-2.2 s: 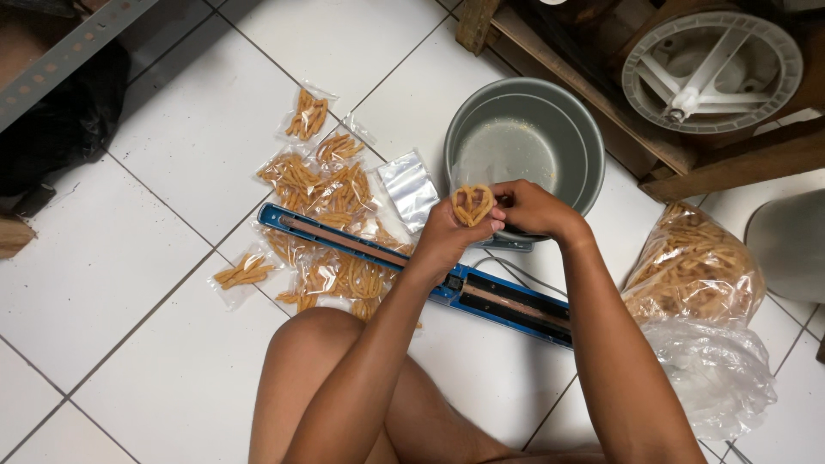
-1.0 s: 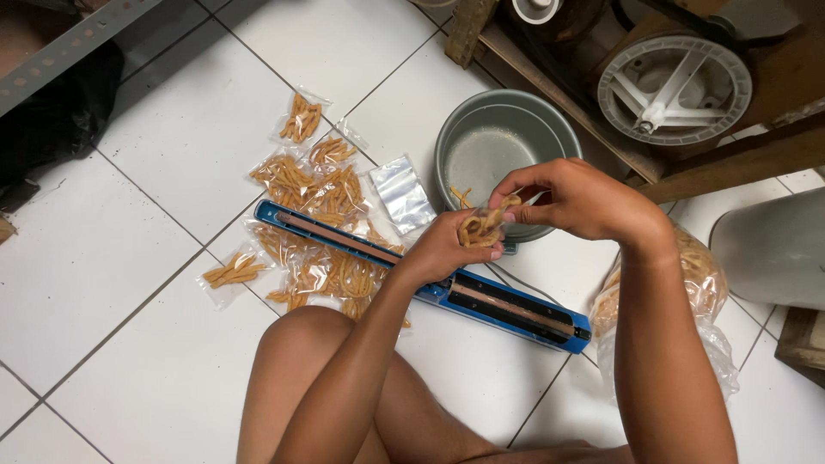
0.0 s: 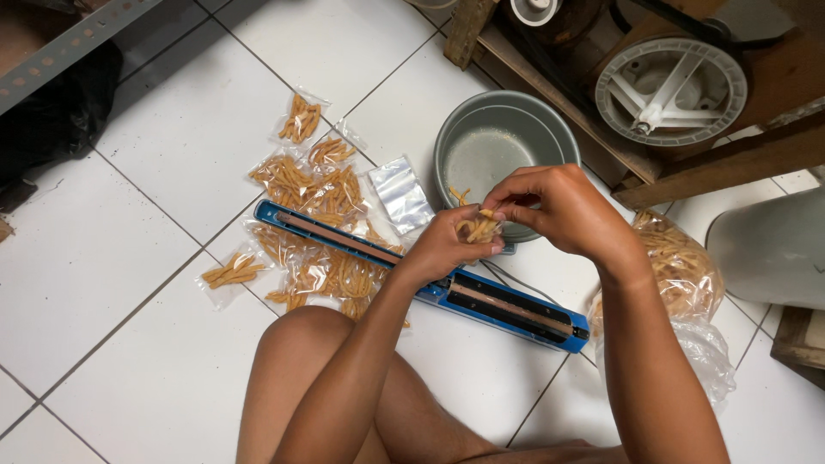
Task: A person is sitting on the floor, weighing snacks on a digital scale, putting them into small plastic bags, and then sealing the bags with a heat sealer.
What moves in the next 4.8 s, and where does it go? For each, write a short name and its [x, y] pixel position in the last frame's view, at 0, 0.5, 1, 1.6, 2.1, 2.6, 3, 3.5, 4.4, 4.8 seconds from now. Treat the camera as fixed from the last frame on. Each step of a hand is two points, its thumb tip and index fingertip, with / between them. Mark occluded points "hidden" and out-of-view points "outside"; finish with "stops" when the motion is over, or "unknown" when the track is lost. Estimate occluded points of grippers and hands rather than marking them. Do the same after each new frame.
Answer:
small clear plastic snack bag: [478, 227] [481, 225] [488, 223] [485, 222] [444, 191] [446, 191] [448, 192] [463, 207] [472, 217] [445, 192]
pinch of orange snack sticks: [459, 196] [459, 196] [459, 196] [459, 196] hidden hidden hidden [507, 170] hidden hidden
left hand: [502, 253]/[501, 221] [502, 259]/[505, 220] [497, 258]/[505, 218] [503, 260]/[508, 222] [475, 213]/[469, 194] [477, 214]/[469, 196] [480, 216]/[471, 198] [487, 233]/[479, 213] [497, 248]/[496, 214] [477, 215]/[466, 191]
right hand: [495, 219]/[486, 208] [502, 213]/[497, 204] [512, 197]/[504, 190] [506, 211]/[501, 199] [482, 213]/[480, 201] [473, 199]/[466, 175] [468, 223]/[464, 220] [514, 180]/[507, 176] [490, 202]/[484, 198] [480, 204]/[473, 186]

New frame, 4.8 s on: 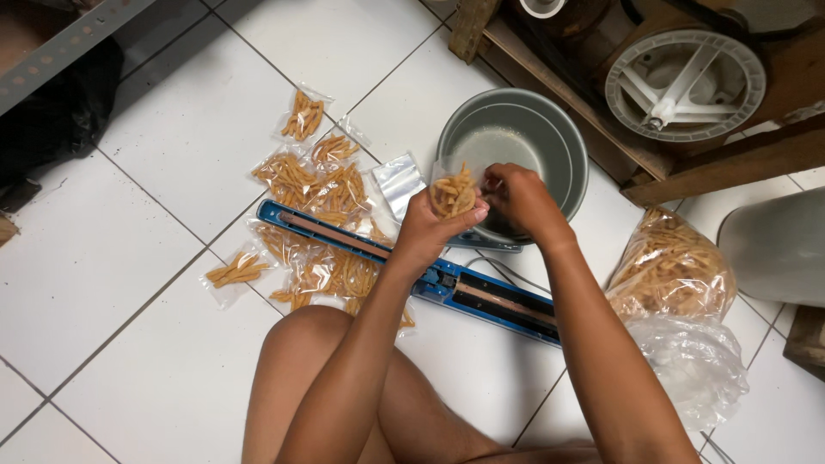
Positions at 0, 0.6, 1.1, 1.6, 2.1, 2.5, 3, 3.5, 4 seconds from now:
small clear plastic snack bag: [452, 191] [481, 214] [517, 269] [544, 347] [548, 343] [542, 327] [539, 315] [531, 310] [543, 316]
left hand: [486, 214]/[475, 189] [507, 243]/[502, 215] [529, 313]/[534, 257] [543, 342]/[547, 313] [538, 330]/[546, 324] [545, 349]/[557, 343] [509, 310]/[513, 337] [513, 314]/[513, 325] [534, 315]/[532, 320]
right hand: [488, 201]/[481, 183] [486, 180]/[493, 166] [556, 257]/[547, 252] [583, 349]/[590, 330] [568, 348]/[570, 343] [560, 333]/[541, 348] [542, 328]/[530, 324] [535, 331]/[524, 327] [557, 322]/[544, 324]

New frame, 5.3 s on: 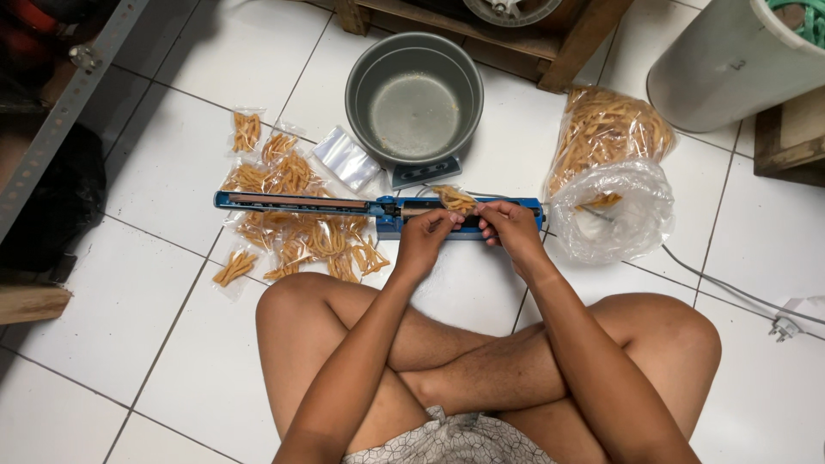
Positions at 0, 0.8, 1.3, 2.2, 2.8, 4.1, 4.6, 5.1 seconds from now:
small clear plastic snack bag: [455, 201] [463, 195] [461, 191] [460, 188] [457, 189] [446, 195] [458, 202] [458, 183]
blue heat sealer with hinged arm: [297, 204] [297, 204] [297, 204] [297, 204] [297, 204] [299, 205] [404, 187] [453, 207]
left hand: [455, 214]/[463, 218] [456, 227]/[455, 205] [484, 269]/[464, 222] [484, 265]/[470, 222] [482, 266]/[470, 226] [464, 273]/[464, 228] [481, 271]/[469, 218] [474, 270]/[472, 219]
right hand: [480, 208]/[475, 209] [473, 224]/[470, 222] [471, 222]/[469, 222] [463, 207]/[464, 176] [454, 211]/[464, 185] [359, 226]/[340, 187] [421, 158]/[426, 147] [507, 184]/[492, 183]

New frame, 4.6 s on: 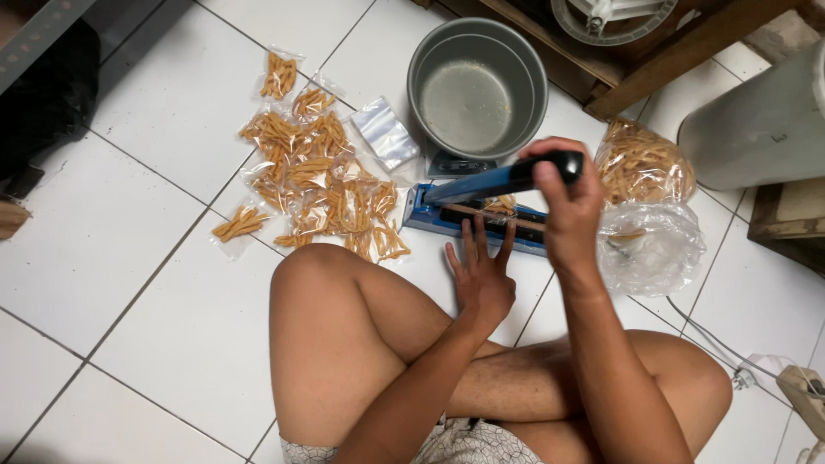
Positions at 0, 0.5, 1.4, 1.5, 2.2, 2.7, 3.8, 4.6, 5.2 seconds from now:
small clear plastic snack bag: [500, 205] [507, 186] [504, 185] [504, 183] [508, 186] [501, 186] [502, 194] [512, 185] [495, 238]
blue heat sealer with hinged arm: [496, 182] [493, 209] [488, 207] [487, 205] [485, 207] [485, 208] [337, 171] stops
left hand: [505, 277]/[511, 223] [500, 275]/[514, 225] [499, 274]/[509, 225] [499, 272]/[510, 224] [499, 272]/[514, 229] [499, 272]/[501, 227] [496, 276]/[491, 250] [487, 243]/[493, 241] [504, 239]/[496, 234]
right hand: [534, 157]/[533, 146] [554, 198]/[538, 193] [557, 201]/[537, 199] [558, 199]/[538, 197] [557, 203]/[537, 203] [559, 201]/[540, 200] [417, 205]/[411, 182] [503, 200]/[532, 157] [510, 218]/[510, 200]

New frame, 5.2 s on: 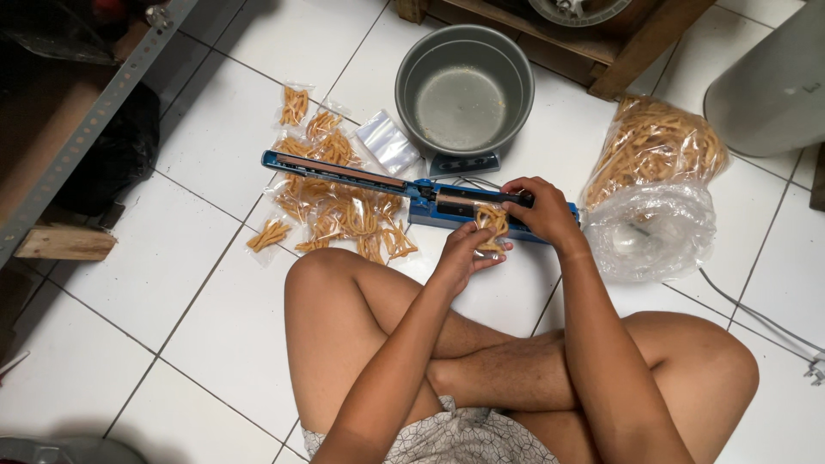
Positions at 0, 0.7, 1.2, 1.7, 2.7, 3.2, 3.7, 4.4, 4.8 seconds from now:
blue heat sealer with hinged arm: [340, 175] [340, 175] [340, 175] [340, 175] [340, 175] [340, 175] [341, 176] [490, 187] [482, 198]
left hand: [497, 228]/[493, 225] [495, 221]/[492, 226] [494, 218]/[495, 221] [487, 213]/[494, 215] [506, 221]/[502, 229] [496, 221]/[495, 231] [483, 223]/[483, 228] [500, 213]/[497, 226] [502, 210]/[500, 225]
right hand: [504, 208]/[502, 190] [476, 206]/[474, 186] [512, 201]/[508, 195] [517, 208]/[512, 221] [500, 210]/[498, 201] [488, 192]/[483, 187] [379, 197]/[363, 172] [553, 163]/[579, 148] [537, 178]/[525, 172]

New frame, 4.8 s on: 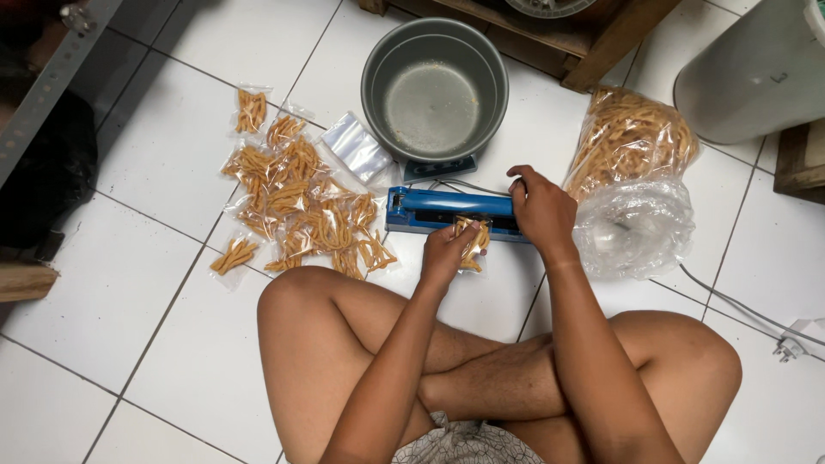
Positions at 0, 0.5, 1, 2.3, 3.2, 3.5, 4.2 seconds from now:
blue heat sealer with hinged arm: [464, 205] [462, 194] [461, 199] [463, 205] [442, 176] [304, 175] [313, 183]
left hand: [488, 223]/[487, 237] [482, 214]/[480, 230] [480, 221]/[483, 235] [479, 227]/[476, 242] [477, 223]/[468, 245] [469, 226]/[465, 238] [476, 218]/[479, 233]
right hand: [521, 184]/[509, 178] [521, 178]/[511, 179] [524, 185]/[512, 187] [520, 190]/[512, 193] [442, 168]/[457, 122] [364, 199]/[353, 175] [478, 203]/[480, 187]

